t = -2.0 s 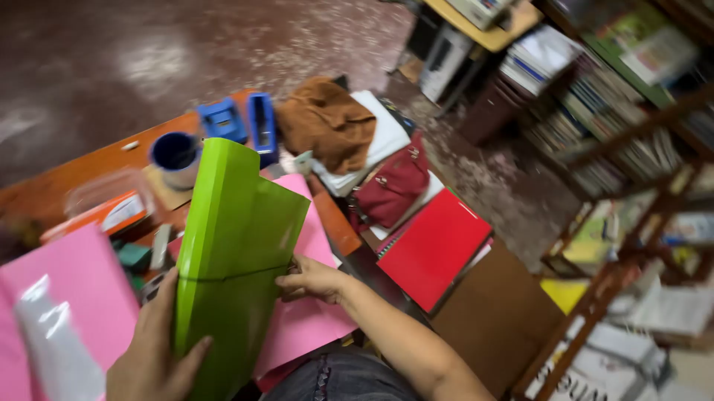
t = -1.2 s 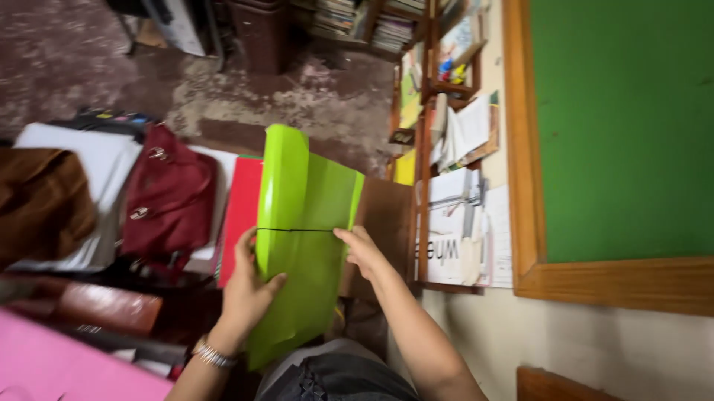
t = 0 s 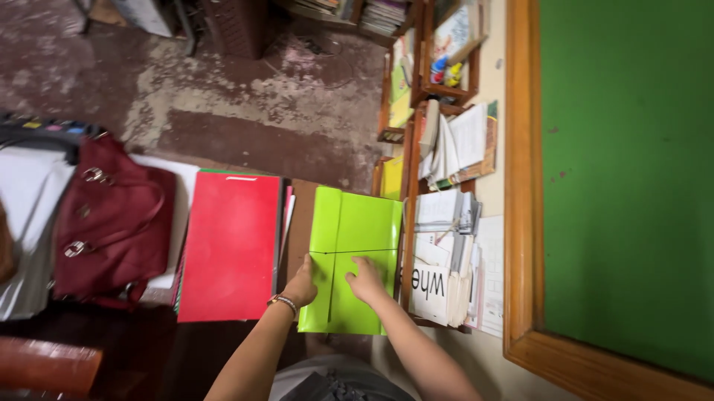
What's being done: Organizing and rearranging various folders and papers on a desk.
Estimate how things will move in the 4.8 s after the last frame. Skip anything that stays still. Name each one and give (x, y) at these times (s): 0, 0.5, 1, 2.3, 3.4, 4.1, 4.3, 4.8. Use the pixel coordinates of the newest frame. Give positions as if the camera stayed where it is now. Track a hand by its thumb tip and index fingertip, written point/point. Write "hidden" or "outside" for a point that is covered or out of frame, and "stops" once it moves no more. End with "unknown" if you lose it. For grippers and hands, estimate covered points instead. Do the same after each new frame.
lime green envelope folder with elastic cord: (353, 260) (340, 276) stops
left hand: (310, 286)/(304, 253) (233, 306)/(228, 281) outside outside outside outside outside outside
right hand: (347, 276)/(355, 258) (244, 287)/(233, 283) outside outside/(41, 349) outside outside outside (94, 349)/(110, 305)

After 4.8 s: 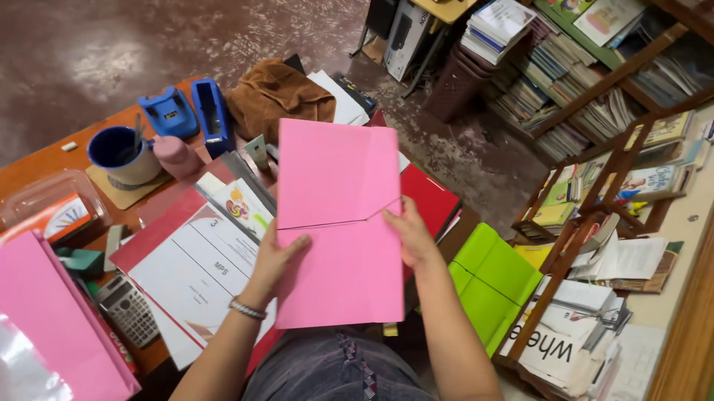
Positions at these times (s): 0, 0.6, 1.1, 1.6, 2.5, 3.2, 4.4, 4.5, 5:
plain pink envelope folder with elastic cord: (339, 224) (318, 240) (196, 280) (222, 275) (179, 265) (57, 328) (81, 327) stops
bunch of red report folders: (203, 273) (203, 273) (264, 240) (287, 227) (276, 239) (255, 142) (192, 198) (193, 203) (209, 221)
left hand: (308, 237)/(296, 217) (283, 262)/(271, 241) (165, 320)/(170, 300) (180, 308)/(188, 293) (144, 308)/(151, 296) (12, 392)/outside (238, 256)/(218, 253) (212, 263)/(197, 259) (204, 273)/(179, 248)
right hand: (382, 212)/(386, 196) (361, 214)/(356, 200) (281, 267)/(297, 220) (295, 250)/(317, 208) (299, 251)/(303, 220) (316, 198)/(335, 183) (245, 283)/(254, 251) (251, 275)/(261, 223) (282, 210)/(277, 173)

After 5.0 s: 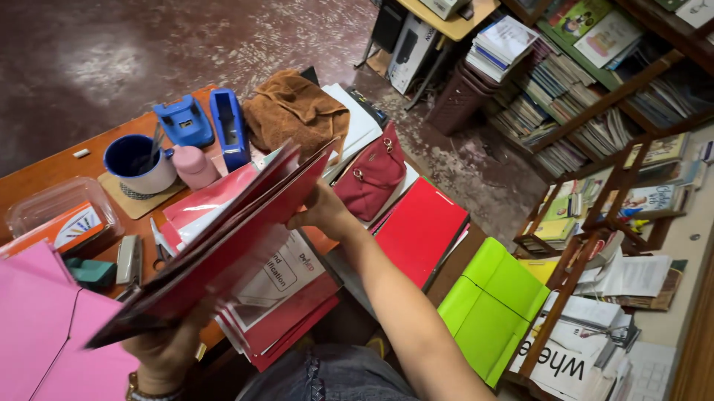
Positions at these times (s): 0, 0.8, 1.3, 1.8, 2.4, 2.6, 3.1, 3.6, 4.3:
bunch of red report folders: (218, 245) (200, 232) (329, 208) (458, 286) (475, 303) (477, 306) (506, 304) stops
bunch of red report folders: (273, 284) (273, 284) (273, 284) (273, 284) (273, 284) (273, 284) (273, 284) (287, 269) (265, 274)
left hand: (211, 298)/(186, 273) (228, 288)/(214, 277) (295, 240)/(288, 234) (423, 280)/(412, 272) (440, 313)/(422, 282) (438, 317)/(423, 287) (416, 263)/(416, 252) (257, 296)/(231, 285) (268, 264)/(228, 265)
right hand: (287, 229)/(281, 190) (288, 245)/(282, 224) (369, 226)/(365, 211) (466, 309)/(470, 304) (460, 327)/(484, 316) (455, 332)/(474, 321) (411, 270)/(405, 263) (305, 279)/(310, 255) (276, 313)/(285, 279)

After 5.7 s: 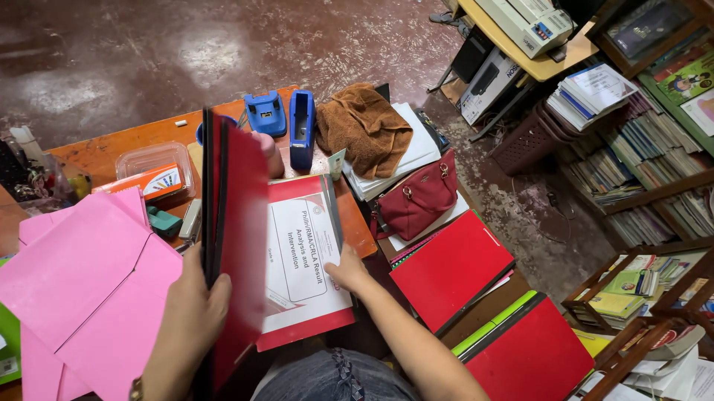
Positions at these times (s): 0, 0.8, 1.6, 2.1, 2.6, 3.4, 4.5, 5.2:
bunch of red report folders: (232, 245) (283, 222) (520, 337) (543, 369) (550, 372) stops
bunch of yellow and red report folders: (299, 262) (324, 276) (324, 276) (324, 276) (324, 276) (321, 261) (278, 255) (307, 209)
left hand: (220, 277)/(205, 246) (258, 252)/(245, 231) (451, 314)/(453, 289) (474, 354)/(463, 319) (470, 349)/(466, 319) (352, 269)/(324, 238) (264, 258)/(249, 238) (248, 261)/(236, 234)
right hand: (327, 267)/(341, 254) (331, 247)/(333, 227) (504, 351)/(521, 349) (509, 385)/(542, 392) (491, 367)/(518, 359) (339, 295)/(347, 269) (285, 303)/(277, 284) (325, 237)/(329, 204)

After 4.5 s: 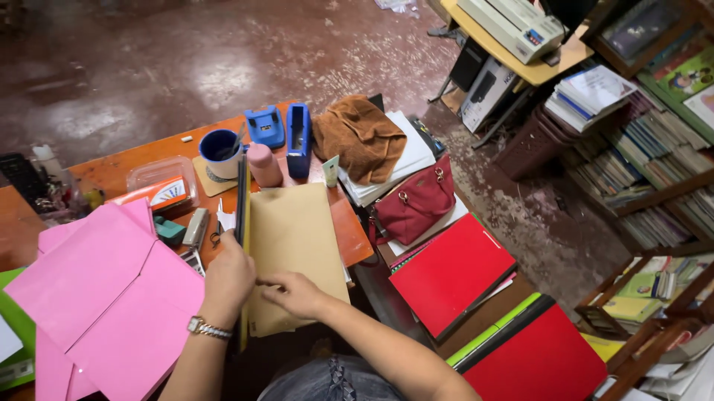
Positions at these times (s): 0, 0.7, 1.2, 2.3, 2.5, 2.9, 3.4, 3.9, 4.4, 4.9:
bunch of yellow and red report folders: (242, 245) (254, 196) (258, 210) (300, 196) (388, 197) (488, 278) (537, 353) (533, 349) stops
left hand: (241, 253)/(227, 235) (217, 253)/(203, 227) (247, 236)/(217, 199) (266, 229)/(259, 216) (333, 219)/(327, 213) (430, 266)/(423, 247) (489, 337)/(478, 310) (472, 346)/(471, 306) (468, 326)/(474, 315) (298, 265)/(297, 251)
right hand: (263, 297)/(257, 279) (298, 230)/(303, 199) (315, 226)/(331, 194) (340, 231)/(344, 213) (400, 243)/(405, 233) (479, 309)/(484, 304) (521, 387)/(524, 388) (504, 387)/(539, 386) (469, 329)/(470, 321) (356, 279)/(353, 271)

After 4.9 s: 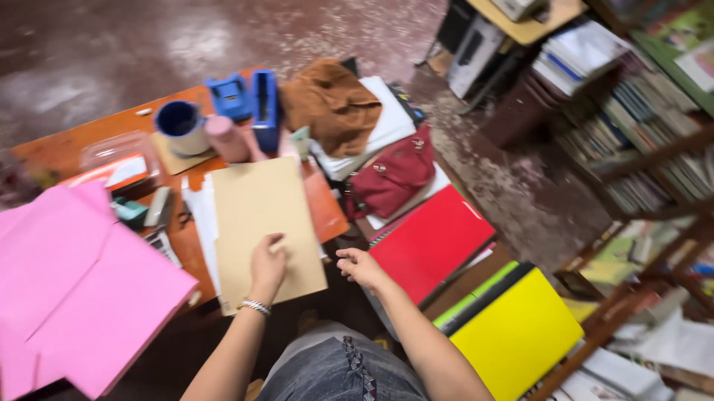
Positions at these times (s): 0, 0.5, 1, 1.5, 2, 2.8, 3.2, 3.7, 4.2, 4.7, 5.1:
manila folder of papers: (266, 232) (273, 233) (264, 225) (268, 219) (261, 226) (271, 235) (285, 239) (292, 239) (309, 233) (290, 244) (286, 245)
white sheets in clear plastic sleeves: (201, 223) (201, 223) (208, 248) (219, 265) (150, 288) stops
left hand: (280, 249)/(279, 235) (239, 265)/(229, 263) (228, 248)/(234, 240) (241, 256)/(212, 249) (251, 235)/(258, 227) (263, 253)/(263, 229) (255, 256)/(254, 235) (292, 249)/(290, 227) (291, 249)/(295, 240) (251, 268)/(254, 247) (244, 263)/(252, 248)
right hand: (340, 262)/(338, 254) (320, 252)/(333, 241) (319, 238)/(319, 238) (328, 251)/(321, 255) (318, 250)/(308, 261) (293, 250)/(285, 207) (340, 225)/(318, 204) (300, 236)/(294, 214) (325, 220)/(316, 200) (327, 220)/(316, 201) (312, 225)/(303, 204)

